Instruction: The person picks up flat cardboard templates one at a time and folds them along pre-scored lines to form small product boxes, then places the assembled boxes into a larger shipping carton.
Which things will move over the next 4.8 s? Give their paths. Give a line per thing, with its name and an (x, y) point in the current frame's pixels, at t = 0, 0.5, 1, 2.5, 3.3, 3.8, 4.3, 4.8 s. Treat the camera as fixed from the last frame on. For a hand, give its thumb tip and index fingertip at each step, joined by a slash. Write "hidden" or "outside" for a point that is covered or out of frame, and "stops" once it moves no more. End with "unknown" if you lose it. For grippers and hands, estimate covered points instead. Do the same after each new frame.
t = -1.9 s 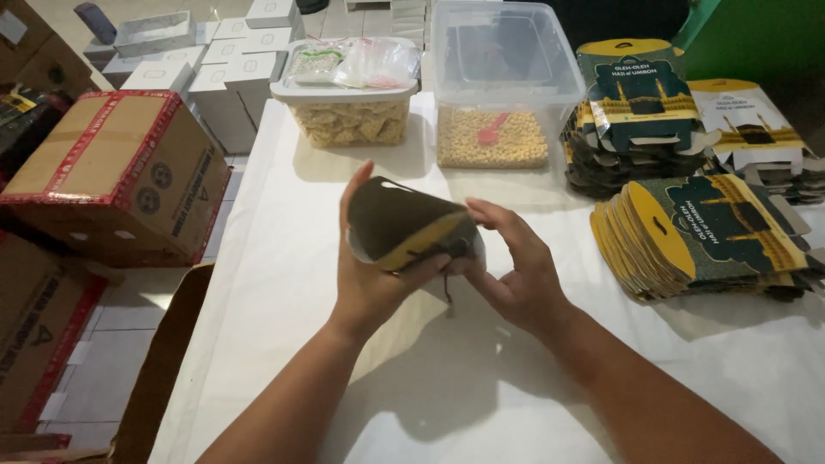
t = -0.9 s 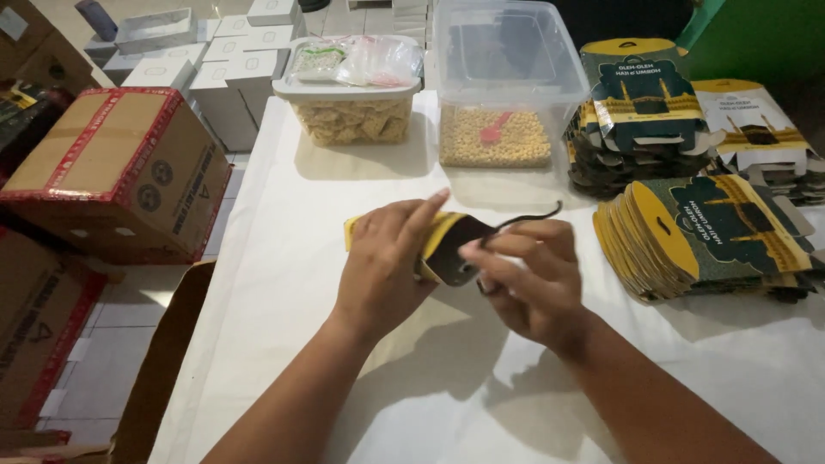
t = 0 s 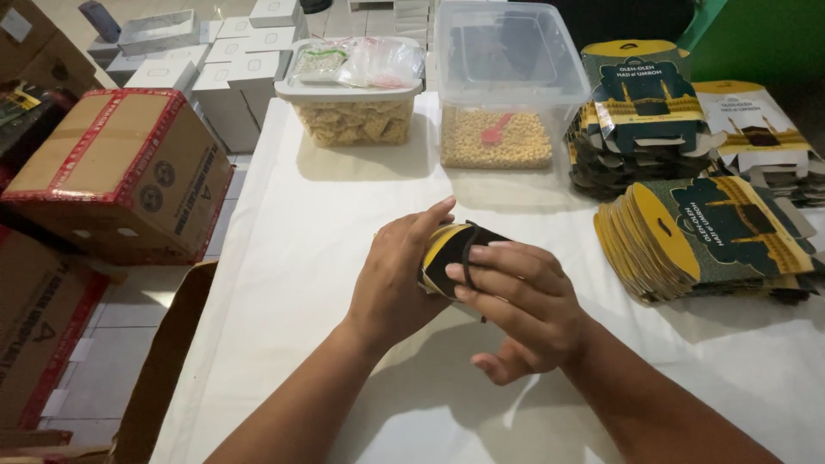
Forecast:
green and yellow cardboard gift box: (454, 260) (464, 262) (470, 268) (450, 243) (447, 245) (443, 243) (442, 243) (440, 233)
left hand: (468, 274)/(449, 205) (464, 272)/(451, 207) (466, 292)/(459, 203) (409, 242)/(410, 184) (427, 242)/(414, 245) (428, 243)/(414, 242) (397, 219)/(413, 237) (415, 214)/(411, 187)
right hand: (477, 361)/(461, 293) (494, 386)/(494, 326) (495, 321)/(507, 245) (480, 256)/(483, 232) (473, 261)/(487, 235) (444, 275)/(450, 221) (483, 255)/(477, 216) (454, 255)/(468, 201)

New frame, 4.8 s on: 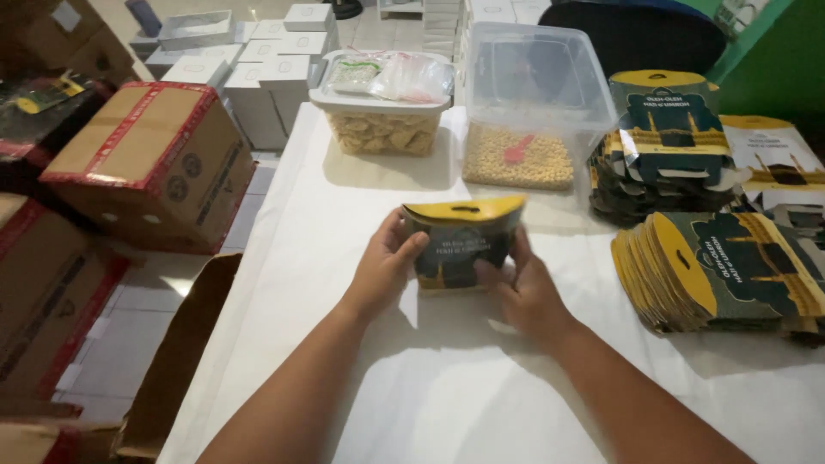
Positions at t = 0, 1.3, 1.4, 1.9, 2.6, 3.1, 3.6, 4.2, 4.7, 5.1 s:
green and yellow cardboard gift box: (741, 262) (741, 262) (741, 262) (741, 262) (764, 217) (482, 232) (471, 204) (461, 208) (472, 212) (478, 241)
left hand: (439, 225)/(436, 198) (231, 208)/(228, 198) (362, 197)/(357, 174) (468, 254)/(466, 232) (476, 265)/(472, 247) (428, 219)/(462, 231) (457, 239)/(436, 195) (476, 260)/(425, 185) (481, 270)/(438, 185) (488, 284)/(464, 222)
right hand: (474, 268)/(491, 216) (462, 306)/(463, 266) (475, 295)/(479, 259) (717, 328)/(754, 265) outside (524, 242)/(512, 244) (515, 248)/(523, 193) (508, 255)/(533, 184) (492, 250)/(551, 187) (485, 265)/(510, 213)

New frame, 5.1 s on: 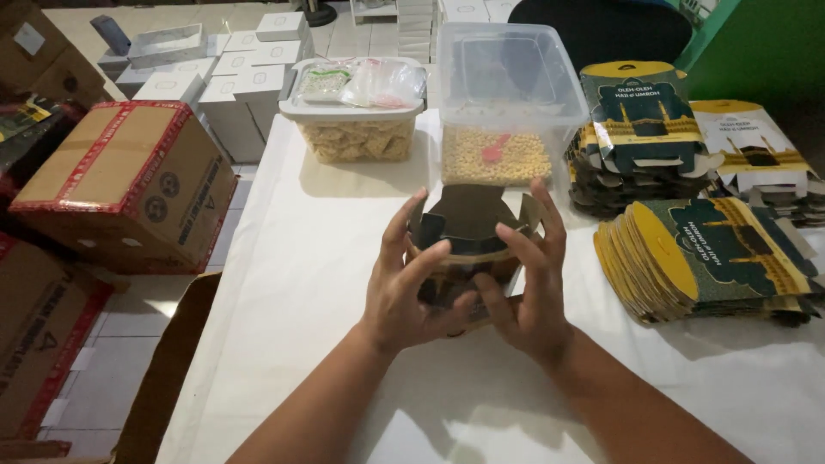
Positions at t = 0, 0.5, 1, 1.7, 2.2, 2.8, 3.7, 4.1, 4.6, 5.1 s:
left hand: (479, 297)/(450, 238) (445, 273)/(432, 252) (476, 291)/(482, 262) (476, 314)/(454, 270) (478, 319)/(471, 294) (443, 264)/(414, 208) (478, 309)/(485, 297) (473, 299)/(467, 284) (442, 266)/(431, 241) (463, 278)/(474, 253)
right hand: (475, 278)/(497, 225) (510, 282)/(522, 246) (486, 300)/(528, 277) (486, 294)/(484, 281) (473, 319)/(481, 295) (518, 247)/(529, 224) (492, 307)/(522, 279) (488, 296)/(494, 283) (527, 304)/(538, 255) (462, 278)/(471, 246)

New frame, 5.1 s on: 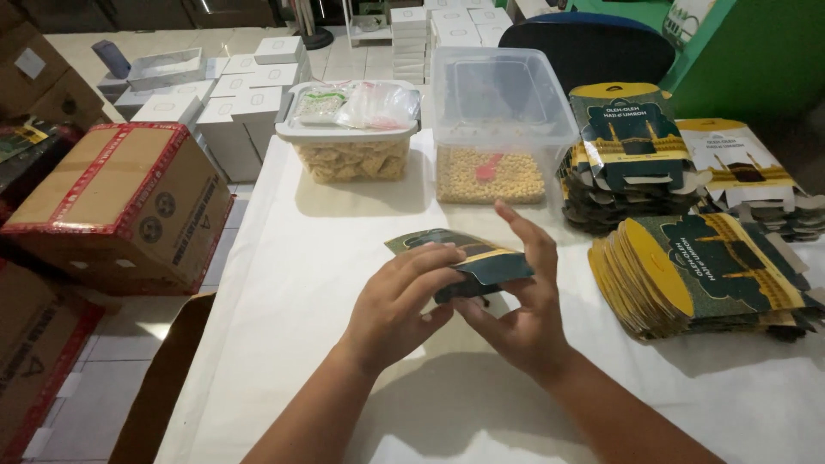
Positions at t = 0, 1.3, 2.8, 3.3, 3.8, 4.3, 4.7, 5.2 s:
left hand: (457, 295)/(466, 270) (458, 297)/(457, 266) (443, 277)/(438, 253) (437, 267)/(402, 238) (478, 351)/(413, 211) (473, 335)/(466, 274) (480, 333)/(463, 268) (482, 328)/(461, 257)
right hand: (456, 295)/(464, 263) (478, 289)/(467, 249) (472, 281)/(495, 239) (471, 288)/(515, 243) (455, 310)/(477, 272) (500, 336)/(479, 257) (479, 289)/(495, 247) (486, 289)/(492, 250)

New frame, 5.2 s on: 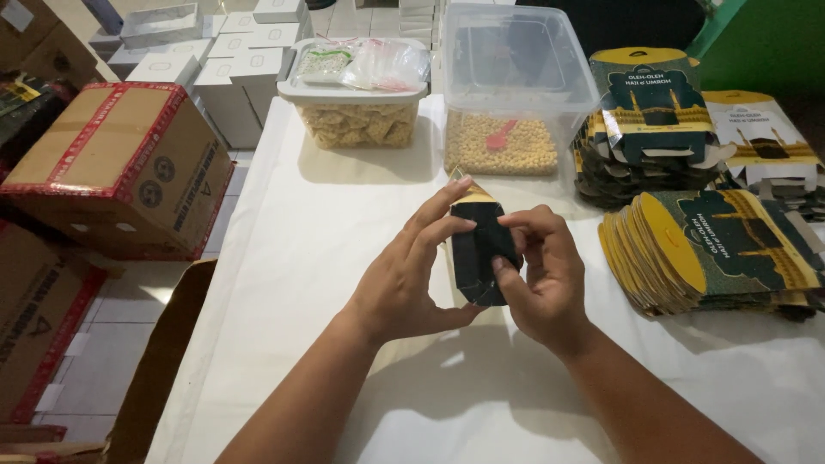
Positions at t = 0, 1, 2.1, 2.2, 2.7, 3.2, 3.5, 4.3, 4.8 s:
green and yellow cardboard gift box: (482, 245) (485, 255) (468, 183) (462, 182) (469, 232) (444, 242) (442, 237) (459, 250) (465, 252)
left hand: (491, 301)/(474, 227) (486, 317)/(462, 227) (417, 213)/(387, 181) (416, 202)/(397, 182) (472, 261)/(390, 159) (464, 265)/(402, 178) (461, 253)/(403, 182) (451, 270)/(481, 206) (456, 268)/(474, 204)
right hand: (497, 262)/(505, 221) (482, 296)/(520, 220) (487, 244)/(548, 176) (484, 246)/(515, 193) (497, 236)/(528, 188) (471, 274)/(488, 226) (493, 243)/(497, 224) (498, 264)/(490, 261) (501, 254)/(509, 237)

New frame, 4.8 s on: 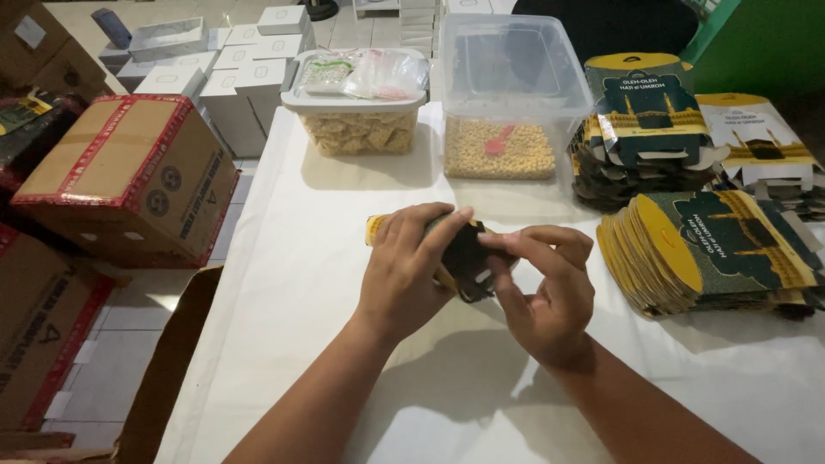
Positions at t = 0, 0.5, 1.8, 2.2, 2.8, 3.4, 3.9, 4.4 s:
green and yellow cardboard gift box: (460, 254) (465, 254) (454, 239) (457, 242) (459, 247) (462, 249) (455, 251) (458, 225)
left hand: (454, 271)/(468, 208) (478, 275)/(438, 195) (417, 227)/(396, 193) (437, 242)/(422, 230) (447, 261)/(424, 233) (455, 248)/(430, 251) (432, 232)/(395, 167) (436, 239)/(416, 188)
right hand: (494, 255)/(501, 239) (512, 274)/(518, 211) (489, 243)/(487, 215) (488, 248)/(498, 218) (481, 256)/(510, 221) (489, 250)/(480, 225) (496, 247)/(506, 230) (508, 220)/(526, 178)

